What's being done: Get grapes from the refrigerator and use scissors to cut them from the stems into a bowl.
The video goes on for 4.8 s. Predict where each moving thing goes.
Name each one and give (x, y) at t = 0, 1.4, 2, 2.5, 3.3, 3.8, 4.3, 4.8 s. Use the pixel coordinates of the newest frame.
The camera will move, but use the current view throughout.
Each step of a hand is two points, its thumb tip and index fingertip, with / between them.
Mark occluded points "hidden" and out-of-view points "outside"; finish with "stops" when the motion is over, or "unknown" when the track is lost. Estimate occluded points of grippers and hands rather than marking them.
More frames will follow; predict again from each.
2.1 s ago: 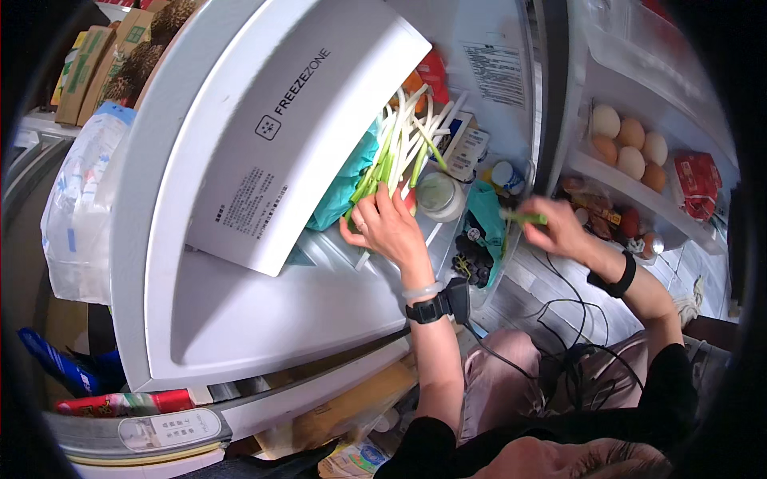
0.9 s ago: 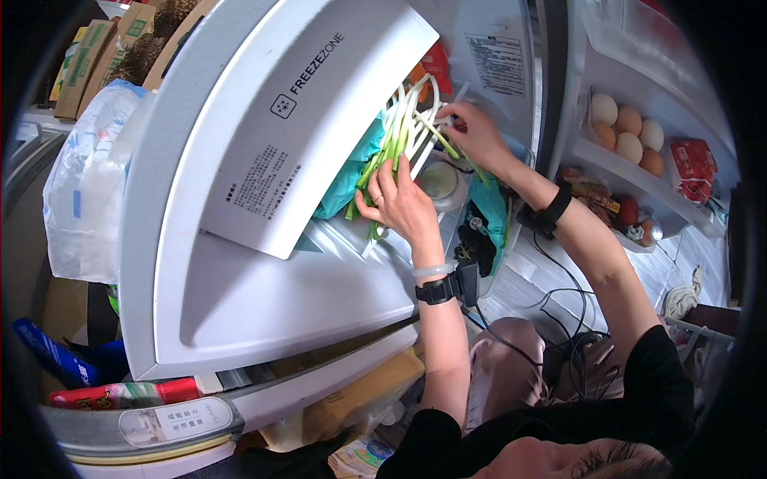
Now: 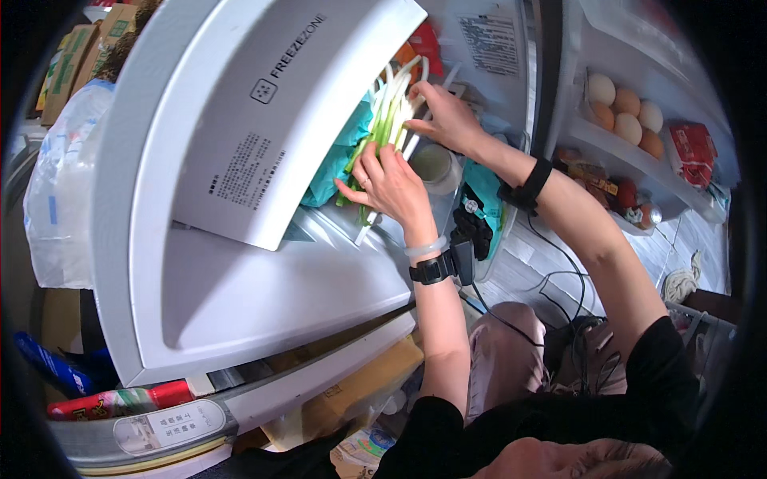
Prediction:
bunch of dark grapes in teal wrapper: (477, 216) (473, 215) (479, 218) (485, 223) (492, 221) (484, 214) (488, 216) (495, 208)
left hand: (399, 154)/(393, 151) (409, 170)/(406, 164) (479, 245)/(452, 239) (490, 253)/(462, 239) (488, 259)/(471, 238) (481, 249)/(470, 229) (481, 247)/(467, 224) (486, 243)/(472, 218)
right hand: (412, 124)/(420, 96) (468, 201)/(492, 177) (470, 197)/(500, 176) (475, 206)/(507, 185) (484, 210)/(500, 194) (481, 199)/(501, 181) (485, 207)/(502, 182) (493, 204)/(510, 171)

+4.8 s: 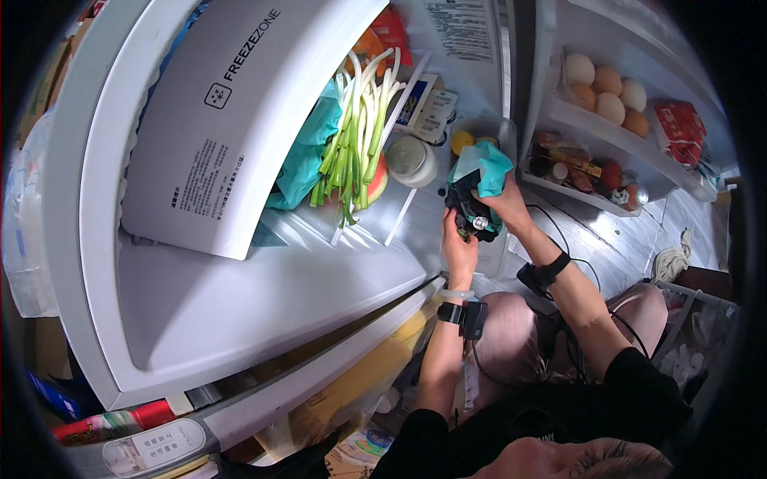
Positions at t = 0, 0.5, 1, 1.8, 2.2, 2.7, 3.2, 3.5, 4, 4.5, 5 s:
bunch of dark grapes in teal wrapper: (477, 198) (532, 180) (542, 183) (540, 187) (539, 191) (552, 190) (570, 214) (579, 218) (571, 217) (575, 218) (578, 218)
handful of loose dark grapes: hidden hidden hidden hidden hidden hidden hidden hidden (424, 200) (468, 230) hidden
left hand: (471, 234)/(454, 209) (530, 212)/(525, 185) (555, 221)/(559, 188) (526, 223)/(524, 198) (463, 227)/(455, 211) (438, 239)/(432, 228) (419, 214)/(408, 201) (429, 201)/(426, 190) (432, 193)/(430, 194) (474, 242)/(472, 236) (491, 232)/(485, 228)
right hand: (476, 194)/(491, 159) (562, 184)/(545, 176) (582, 195)/(558, 185) (583, 189)/(558, 176) (584, 190)/(559, 177) (599, 188)/(573, 174) (617, 210)/(592, 196) (617, 221)/(602, 211) (615, 214)/(594, 204) (615, 212)/(596, 202) (621, 216)/(601, 204)

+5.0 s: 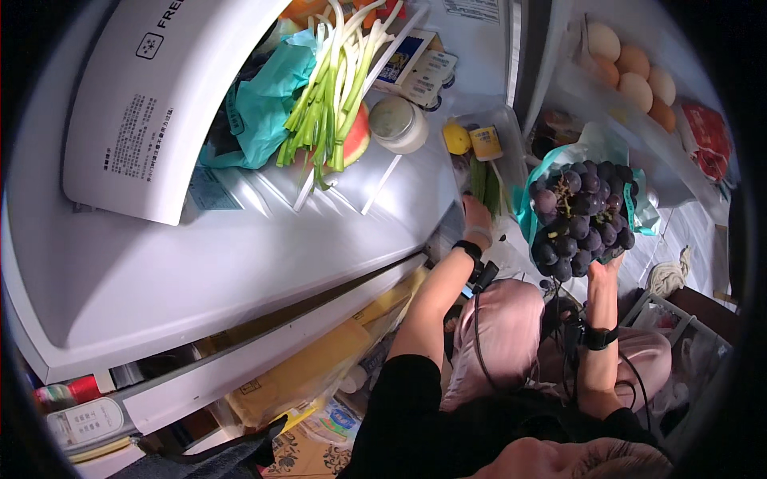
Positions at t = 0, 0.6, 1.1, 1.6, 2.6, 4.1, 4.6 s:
handful of loose dark grapes: hidden hidden hidden (467, 231) hidden hidden (471, 249)
left hand: (481, 212)/(475, 207) (484, 206)/(479, 195) (491, 207)/(487, 203) (466, 238)/(464, 223) (483, 218)/(478, 215) (482, 215)/(480, 216) (481, 260)/(486, 242)

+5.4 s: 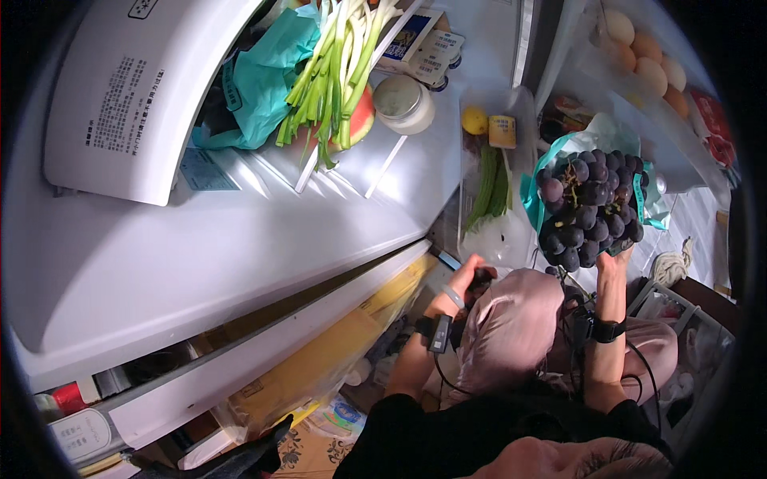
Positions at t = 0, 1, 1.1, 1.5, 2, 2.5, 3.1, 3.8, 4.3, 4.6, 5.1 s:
clear plastic fridge drawer: (497, 182) (462, 162) (461, 162) (474, 167) (443, 156) (410, 140) stops
handful of loose dark grapes: (481, 279) (430, 243) (429, 242) (454, 229) (478, 216) (497, 206) hidden hidden hidden (507, 232) (503, 190)
left hand: (482, 256)/(493, 271) (411, 231)/(421, 234) (411, 230)/(421, 233) (551, 215)/(551, 218) (472, 174)/(472, 172) (508, 209)/(509, 205) (526, 259)/(530, 252) (539, 275)/(547, 272) (537, 271)/(538, 269) (510, 235)/(510, 225) (515, 194)/(504, 173)

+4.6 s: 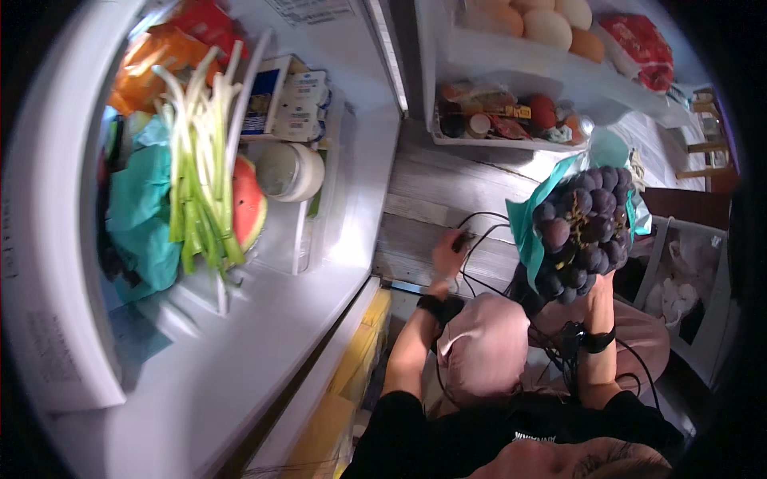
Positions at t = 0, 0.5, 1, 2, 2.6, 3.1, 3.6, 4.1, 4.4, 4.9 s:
handful of loose dark grapes: (461, 241) (475, 202) hidden hidden hidden hidden hidden hidden hidden hidden
refrigerator door with shelves: (551, 60) (551, 60) (551, 60) (448, 61) (354, 175) (463, 180) stops
left hand: (466, 243)/(462, 233) (457, 248)/(437, 226) unknown

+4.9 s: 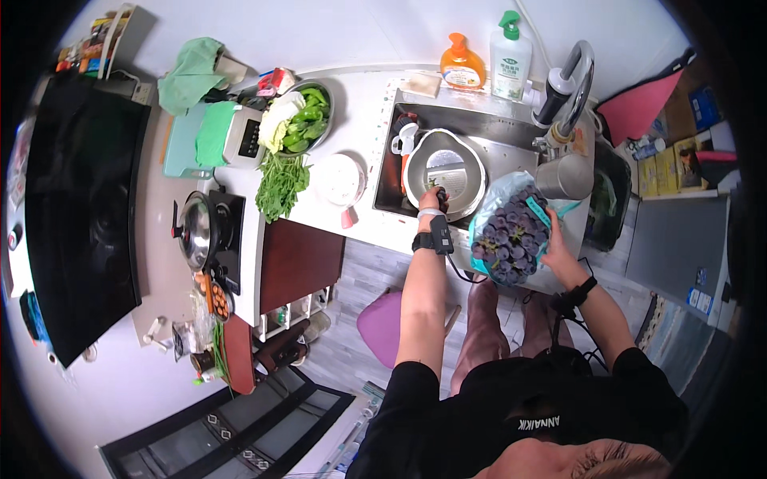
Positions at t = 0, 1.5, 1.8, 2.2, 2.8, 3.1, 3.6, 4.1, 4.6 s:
bunch of dark grapes in teal wrapper: (511, 234) (437, 225) (425, 221) (410, 217) (406, 222) (404, 227) (415, 224) (400, 227) (400, 227)
handful of loose dark grapes: (440, 195) (449, 134) (449, 134) (449, 134) (449, 134) (449, 134) (449, 134) (451, 153) (489, 122)
steel strainer bowl: (445, 174) (445, 174) (445, 174) (445, 174) (445, 174) (444, 178) (461, 178) (470, 178) (496, 156)
left hand: (435, 185)/(440, 188) (421, 244)/(411, 228) (394, 246)/(399, 238) (377, 237)/(385, 231) (379, 242)/(382, 238) (358, 252)/(375, 249) (371, 256)/(385, 249) (398, 293)/(406, 292) (505, 194)/(488, 171)
right hand: (548, 207)/(528, 210) (458, 204)/(441, 213) (434, 215)/(427, 219) (434, 215)/(430, 218) (469, 214)/(465, 206) (473, 191)/(480, 183) (493, 191)/(495, 188) (503, 186)/(504, 182) (541, 181)/(538, 175)

